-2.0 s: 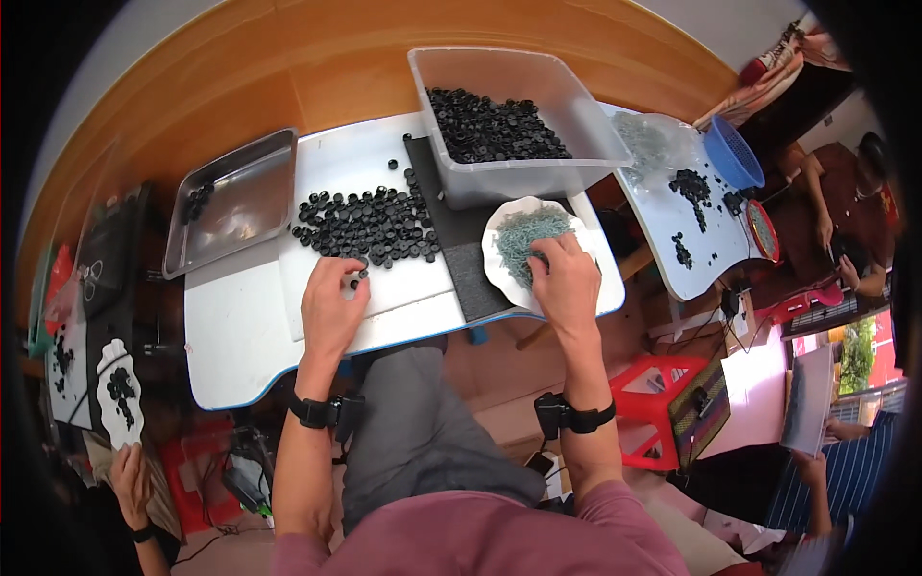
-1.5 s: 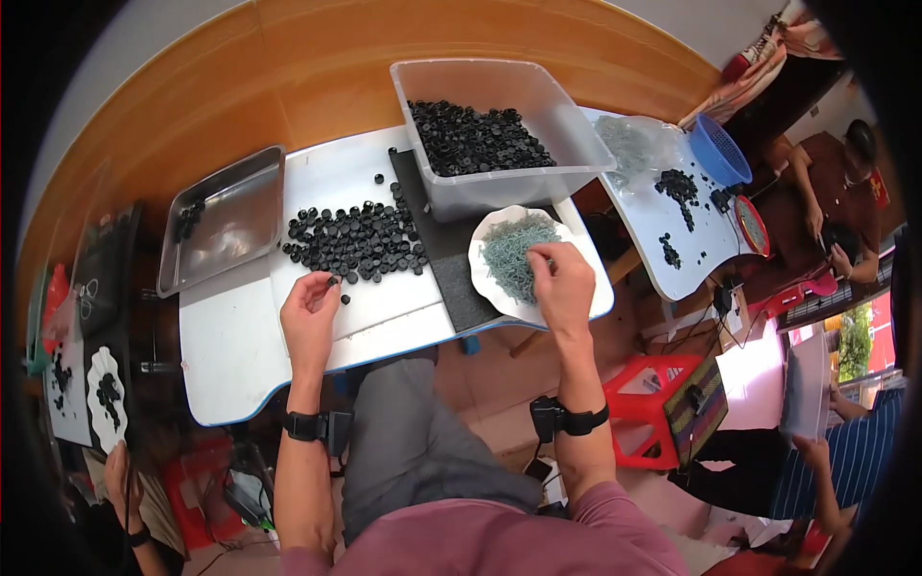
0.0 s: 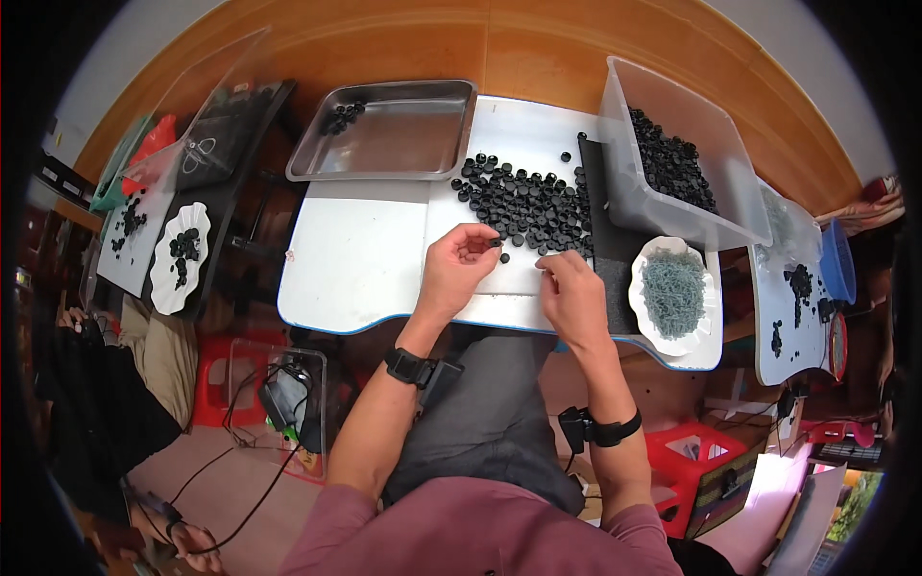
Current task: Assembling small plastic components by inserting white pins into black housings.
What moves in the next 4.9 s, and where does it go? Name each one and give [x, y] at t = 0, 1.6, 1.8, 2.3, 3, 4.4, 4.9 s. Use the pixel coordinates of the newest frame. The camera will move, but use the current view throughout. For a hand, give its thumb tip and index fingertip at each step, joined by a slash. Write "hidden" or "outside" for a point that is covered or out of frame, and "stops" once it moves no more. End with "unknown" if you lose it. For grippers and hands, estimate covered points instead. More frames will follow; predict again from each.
small black round plastic housing: [496, 242] [515, 261] [516, 260] [517, 258] [517, 258] hidden [557, 233]
thin gray-green pin: [540, 268] [519, 258] [522, 256] [522, 255] hidden hidden hidden
left hand: [498, 252]/[496, 235] [513, 267]/[513, 253] [512, 265]/[513, 252] [512, 266]/[513, 251] [514, 267]/[515, 253] [518, 262]/[519, 252] [509, 247]/[509, 240]
right hand: [546, 275]/[543, 267] [521, 262]/[521, 259] [525, 259]/[524, 258] [526, 260]/[526, 256] [523, 263]/[526, 257] [524, 259]/[525, 252] [525, 220]/[524, 215]

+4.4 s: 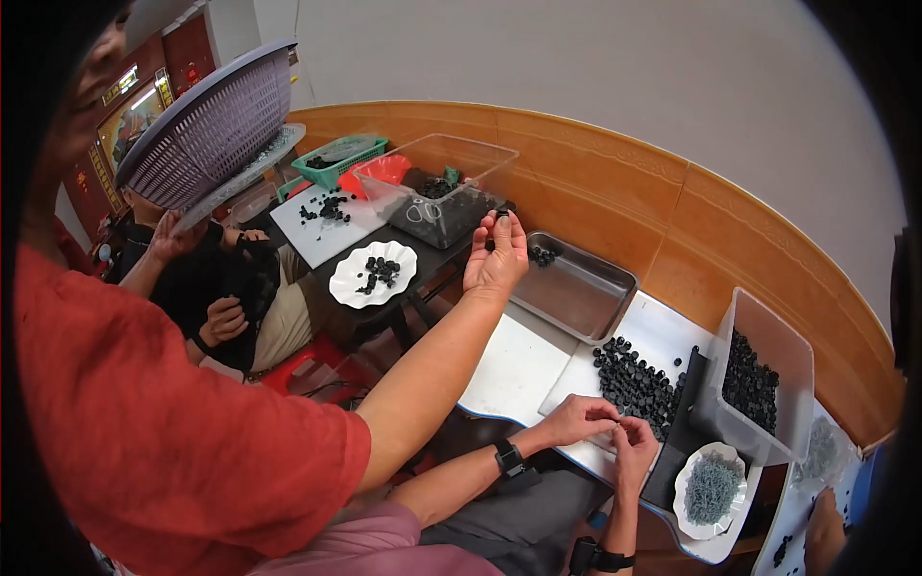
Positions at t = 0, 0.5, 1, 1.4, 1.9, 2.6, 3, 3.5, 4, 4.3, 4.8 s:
small black round plastic housing: hidden [651, 409] hidden hidden hidden [621, 423] [620, 421] [619, 422] [620, 427] [616, 431] [622, 424]
left hand: [612, 426]/[616, 420] [611, 412]/[613, 408] [612, 415]/[616, 404] [608, 422]/[616, 409] [609, 425]/[616, 416] [606, 423]/[608, 421] [605, 419]/[607, 419] [603, 410]/[605, 411] [538, 284]/[534, 275] [531, 291]/[530, 280] [588, 333]/[588, 320]
right hand: [616, 426]/[620, 421] [635, 393]/[636, 389] [622, 408]/[623, 404] [607, 429]/[615, 414] [609, 429]/[616, 420] [617, 427]/[624, 418] [614, 428]/[621, 417] [613, 429]/[620, 418] [612, 431]/[620, 420] [611, 436]/[619, 426] [615, 428]/[623, 419]

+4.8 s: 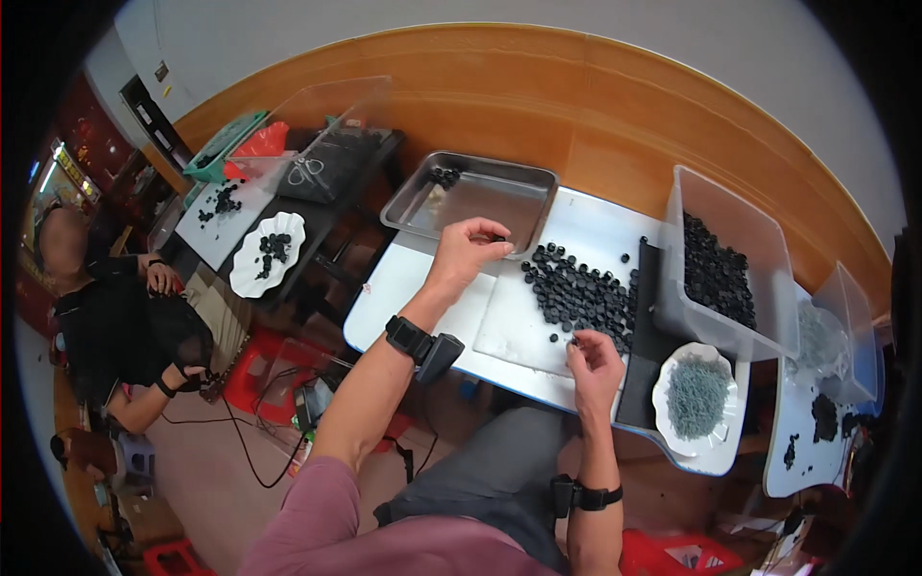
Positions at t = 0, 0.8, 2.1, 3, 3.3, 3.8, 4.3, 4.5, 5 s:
left hand: [507, 248]/[504, 234] [555, 282]/[550, 264] [550, 340]/[555, 331] [542, 328]/[543, 317] [550, 342]/[555, 325] [549, 335]/[558, 324] [555, 339]/[558, 328] [547, 317]/[550, 300] [547, 326]/[550, 314]

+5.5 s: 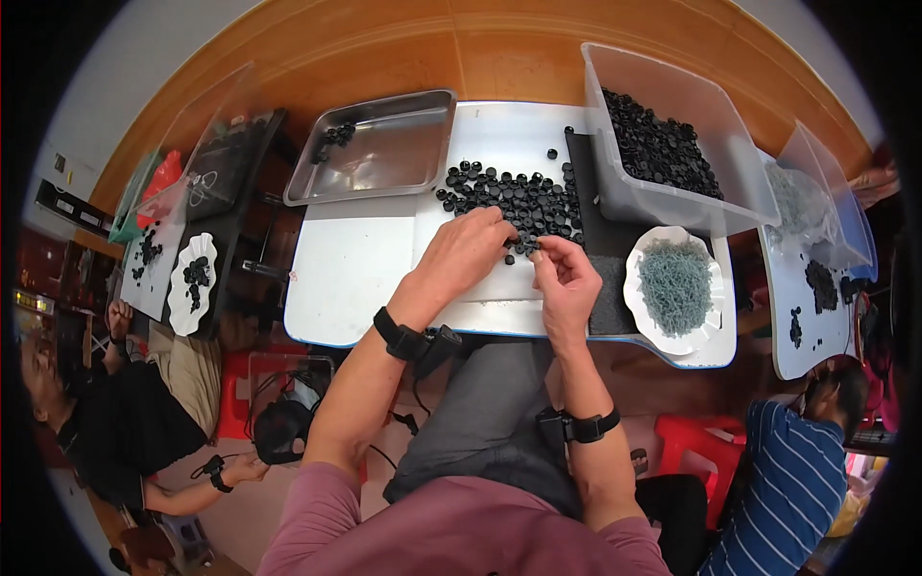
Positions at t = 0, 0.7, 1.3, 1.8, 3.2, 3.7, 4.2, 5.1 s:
small black round plastic housing: [537, 246] [538, 247] [533, 248] [521, 253] [506, 258] stops
left hand: [502, 249]/[508, 236] [472, 254]/[477, 237] [485, 258]/[494, 246] [487, 264]/[491, 246] [495, 264]/[503, 244] stops
right hand: [534, 255]/[539, 240] [535, 254]/[540, 241] [531, 257]/[536, 241] [523, 263]/[528, 246] [516, 264]/[516, 251] stops

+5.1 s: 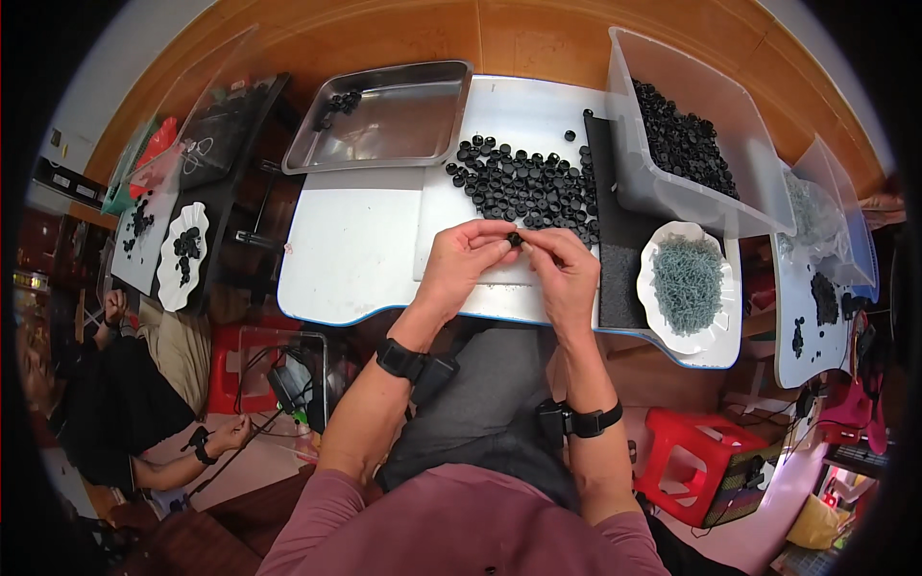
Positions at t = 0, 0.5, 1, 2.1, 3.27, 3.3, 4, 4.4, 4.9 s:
small black round plastic housing: [517, 239] [514, 238] [512, 240] hidden [511, 231] [510, 231] [502, 219] [443, 165] [365, 103]
small black round plastic housing: [511, 238] [510, 238] [507, 240] hidden [509, 231] [508, 231] [500, 220] [441, 167] [364, 105]
left hand: [505, 243]/[512, 226] [506, 244]/[513, 227] [507, 244]/[514, 228] [503, 241]/[509, 228] [481, 234]/[488, 222] [482, 234]/[489, 222] [472, 210]/[493, 206] [453, 183]/[459, 173] [471, 204]/[470, 195]
right hand: [530, 247]/[525, 233] [527, 243]/[525, 232] [523, 245]/[521, 235] [520, 249]/[514, 235] [512, 253]/[509, 228] [513, 253]/[509, 228] [521, 246]/[516, 233] [526, 250]/[520, 241] [553, 235]/[550, 223]

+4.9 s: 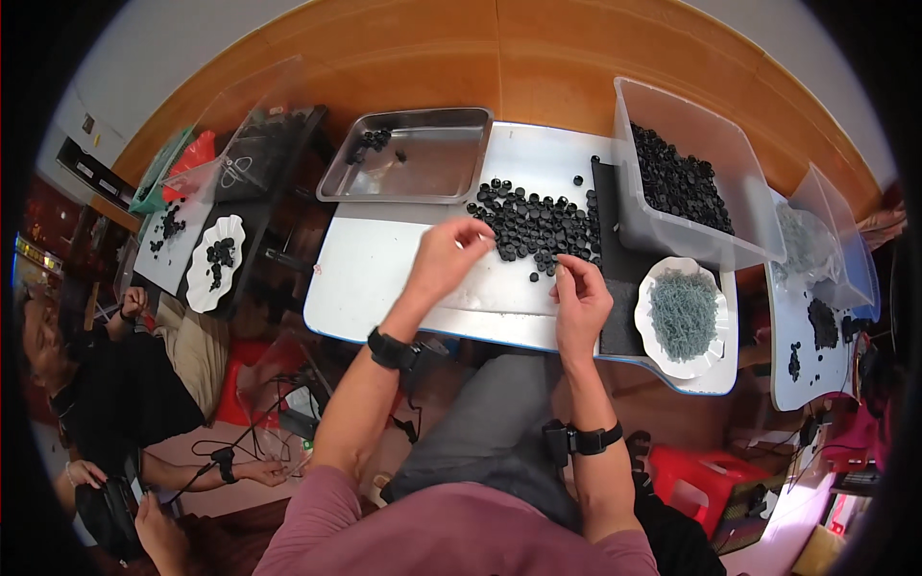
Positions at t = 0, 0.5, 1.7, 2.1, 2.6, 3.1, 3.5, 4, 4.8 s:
thin gray-green pin: hidden hidden hidden hidden hidden [688, 324] [706, 308] [556, 287] [561, 279]
left hand: [487, 241]/[486, 232] [529, 282]/[521, 264] [511, 268]/[518, 257] [511, 273]/[513, 252] [517, 258]/[519, 249] [517, 264]/[518, 253] [514, 270]/[518, 252] [522, 274]/[523, 262] [532, 282]/[532, 267]
right hand: [559, 270]/[557, 260] [561, 269]/[561, 262] [545, 271]/[543, 264] [552, 273]/[552, 262] [708, 317]/[712, 309] [688, 328]/[694, 320] [708, 316]/[712, 307] [565, 292]/[567, 284] [563, 284]/[567, 276]

